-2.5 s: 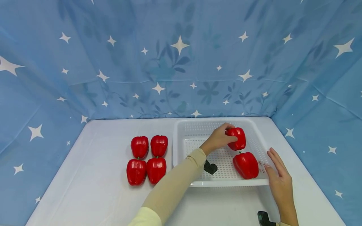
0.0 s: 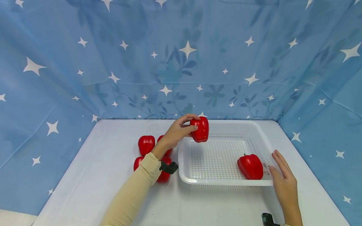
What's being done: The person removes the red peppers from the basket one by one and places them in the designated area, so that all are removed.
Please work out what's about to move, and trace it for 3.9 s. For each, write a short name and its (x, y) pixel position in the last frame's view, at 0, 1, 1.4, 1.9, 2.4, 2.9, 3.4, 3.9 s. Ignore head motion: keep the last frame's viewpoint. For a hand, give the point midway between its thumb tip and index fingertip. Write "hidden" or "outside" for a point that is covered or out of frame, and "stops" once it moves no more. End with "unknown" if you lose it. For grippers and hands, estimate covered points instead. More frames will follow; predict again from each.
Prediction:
red bell pepper: (200, 129) (163, 129) (148, 129) (134, 133) (126, 139) (125, 143) (128, 146) (129, 147)
left hand: (201, 124) (163, 123) (146, 122) (132, 126) (122, 132) (122, 137) (125, 140) (127, 141)

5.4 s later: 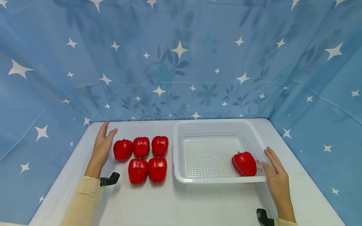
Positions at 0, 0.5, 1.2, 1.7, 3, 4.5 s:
left hand: (113, 125) (128, 114) (148, 103) (162, 100) (217, 107) (249, 153)

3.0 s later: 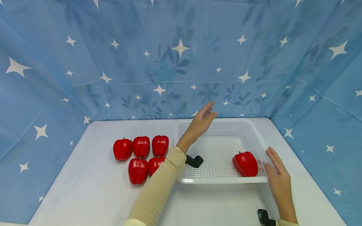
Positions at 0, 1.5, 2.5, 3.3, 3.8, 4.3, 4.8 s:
red bell pepper: (245, 164) (245, 164) (246, 165) (247, 166) (247, 163) (244, 160) (240, 156)
left hand: (218, 107) (251, 153) (251, 161) (254, 160) (253, 157) (250, 154) (245, 149)

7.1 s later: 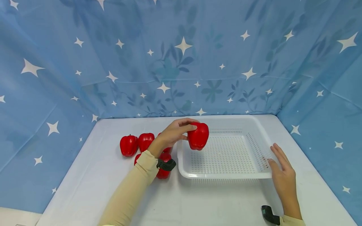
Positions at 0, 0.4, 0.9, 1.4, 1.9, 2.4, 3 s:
red bell pepper: (198, 136) (185, 135) (165, 135) (148, 137) (129, 146) (119, 158) (122, 167)
left hand: (200, 126) (186, 125) (166, 123) (147, 127) (127, 137) (116, 149) (119, 159)

